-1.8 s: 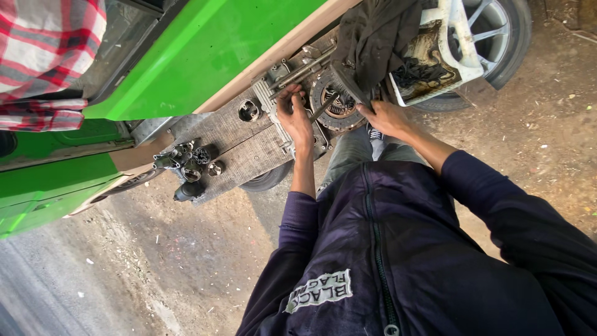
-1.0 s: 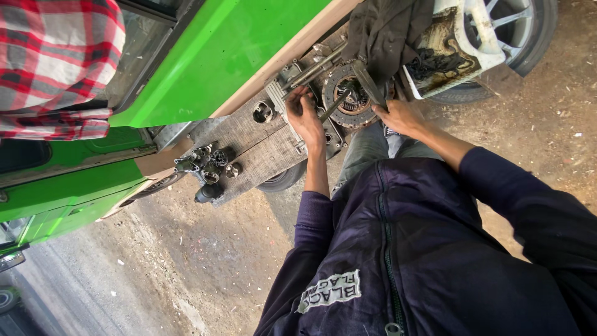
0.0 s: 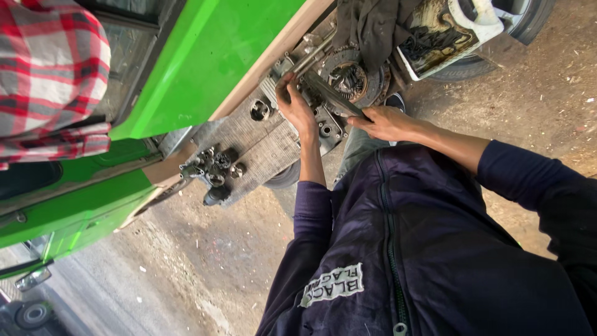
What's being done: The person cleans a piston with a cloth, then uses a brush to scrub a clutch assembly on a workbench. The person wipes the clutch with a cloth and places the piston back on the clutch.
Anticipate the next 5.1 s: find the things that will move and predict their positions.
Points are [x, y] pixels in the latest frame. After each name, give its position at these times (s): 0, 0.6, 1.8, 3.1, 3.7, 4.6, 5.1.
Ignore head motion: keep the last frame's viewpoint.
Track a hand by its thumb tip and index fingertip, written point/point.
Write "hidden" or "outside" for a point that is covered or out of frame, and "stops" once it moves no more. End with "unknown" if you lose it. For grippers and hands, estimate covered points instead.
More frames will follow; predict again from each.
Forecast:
wooden-handled wire brush: [336, 97] [340, 99] [355, 91] [351, 89] [345, 83] [347, 78] [340, 86]
left hand: [289, 87]/[290, 79] [290, 84]/[290, 77] [301, 75]/[292, 70] [298, 77]/[289, 71] [290, 71]/[283, 66] [302, 66]/[294, 63] [300, 77]/[296, 70]
right hand: [354, 123]/[372, 129] [354, 119]/[367, 129] [367, 114]/[385, 127] [367, 112]/[387, 118] [361, 91]/[378, 106] [363, 98]/[383, 109] [361, 106]/[382, 111]

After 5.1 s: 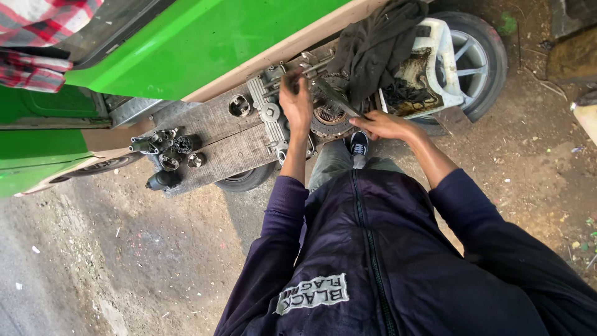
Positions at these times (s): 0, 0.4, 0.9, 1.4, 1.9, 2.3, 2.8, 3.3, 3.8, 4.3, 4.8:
wooden-handled wire brush: [338, 99] [347, 93] [334, 98] [344, 96] [329, 102] [343, 99] [340, 98] [348, 91] [357, 93] [348, 92] [355, 88]
dark metal rod tool: hidden hidden hidden hidden hidden [311, 106] [310, 106] [317, 108] [325, 111] [321, 117] [327, 115]
left hand: [305, 78]/[302, 70] [299, 68]/[294, 61] [299, 68]/[295, 61] [298, 69]/[294, 63] [292, 75]/[287, 69] [281, 81]/[280, 77] [286, 84]/[284, 78] [289, 88]/[288, 83] [297, 88]/[294, 83] [285, 107]/[287, 102] [298, 104]/[299, 96]
right hand: [353, 122]/[369, 133] [355, 117]/[370, 132] [345, 119]/[364, 134] [349, 118]/[363, 128] [347, 125]/[365, 138] [355, 121]/[368, 133] [355, 118]/[374, 131] [366, 95]/[373, 112] [366, 106]/[367, 113] [361, 110]/[366, 130] [358, 106]/[371, 127]

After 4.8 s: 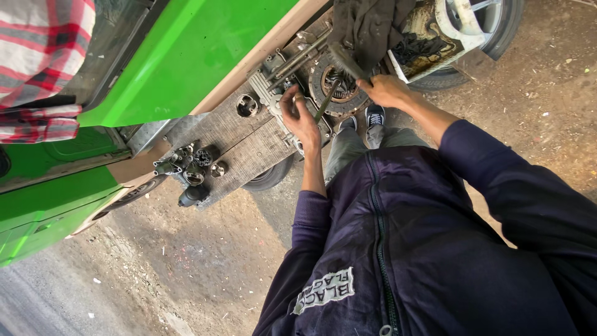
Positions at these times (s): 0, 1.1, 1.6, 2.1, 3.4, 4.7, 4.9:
wooden-handled wire brush: [350, 64] [340, 70] [331, 82] [336, 79] [334, 36] [328, 74] [328, 71]
dark metal rod tool: [326, 101] [299, 58] [303, 56] [304, 58] [298, 71] [303, 89] [303, 89]
left hand: [294, 97]/[294, 89] [272, 17]/[272, 1] outside outside [273, 16]/outside [269, 61]/[297, 75] [270, 68]/[297, 81]
right hand: [357, 82]/[376, 100] [342, 95]/[349, 111] [335, 107]/[335, 117] [337, 100]/[336, 117] [331, 76]/[345, 78] [328, 92]/[327, 112] [330, 92]/[333, 104]

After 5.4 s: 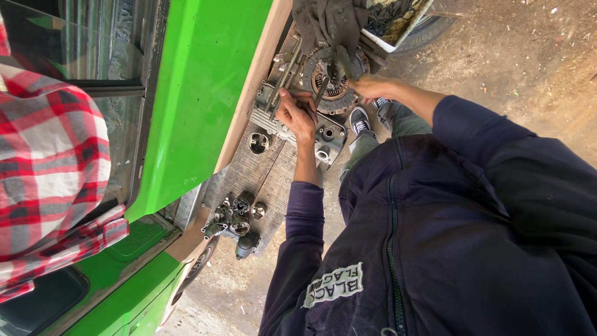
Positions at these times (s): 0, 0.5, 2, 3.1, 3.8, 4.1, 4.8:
wooden-handled wire brush: [345, 63] [344, 70] [325, 79] [337, 66] [329, 63] [335, 59] [348, 53]
dark metal rod tool: [321, 91] [315, 96] [313, 97] [317, 91] [317, 89] [321, 91] [309, 78]
left hand: [282, 94]/[310, 98] [268, 96]/[295, 97] [263, 94]/[289, 96] [270, 98]/[296, 98] [274, 96]/[300, 96] [284, 89]/[307, 91] [312, 81]/[321, 97]
right hand: [347, 83]/[356, 94] [341, 89]/[350, 103] [333, 100]/[355, 106] [349, 78]/[351, 65] [344, 75]/[349, 65] [347, 67]/[355, 62] [359, 68]/[367, 55]

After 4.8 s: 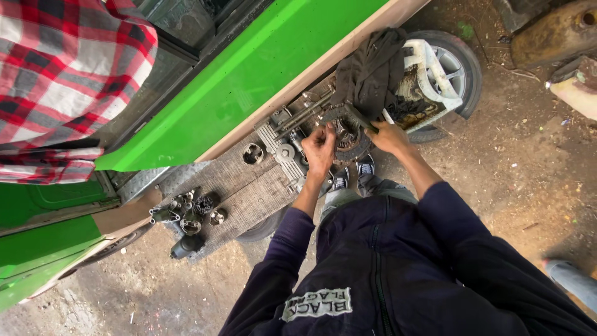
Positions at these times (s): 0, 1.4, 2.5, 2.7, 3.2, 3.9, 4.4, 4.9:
wooden-handled wire brush: [360, 119] [359, 121] [349, 117] [352, 125] [346, 121] [352, 122] [348, 124] [351, 118]
dark metal rod tool: [328, 124] [331, 146] [334, 144] [335, 145] [336, 143] [335, 145] [339, 145] [340, 145]
left hand: [331, 128]/[331, 143] [312, 137]/[324, 149] [316, 135]/[328, 147] [315, 134]/[327, 146] [314, 133]/[327, 145] [314, 136]/[326, 146] [322, 138]/[332, 150] [324, 141]/[332, 155]

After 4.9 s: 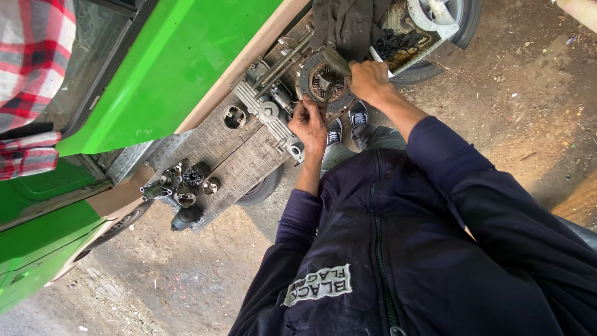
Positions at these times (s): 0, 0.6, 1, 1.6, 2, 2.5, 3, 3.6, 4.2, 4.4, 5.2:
wooden-handled wire brush: [339, 63] [340, 72] [340, 74] [333, 61] [337, 63] [339, 60] [336, 67] [341, 70] [340, 66] [340, 73] [345, 76]
left hand: [308, 96]/[319, 111] [305, 96]/[318, 108] [307, 96]/[320, 108] [307, 98]/[320, 110] [306, 96]/[321, 108] [310, 97]/[322, 108] [311, 96]/[323, 107] [303, 97]/[319, 107] [317, 94]/[329, 105] stops
right hand: [354, 80]/[356, 71] [360, 87]/[360, 80] [358, 90]/[358, 78] [345, 80]/[349, 63] [351, 79]/[352, 63] [349, 79]/[354, 67] [349, 84]/[354, 78] [357, 83]/[363, 80] [352, 81]/[356, 78] [359, 86]/[360, 80] [353, 95]/[364, 89]

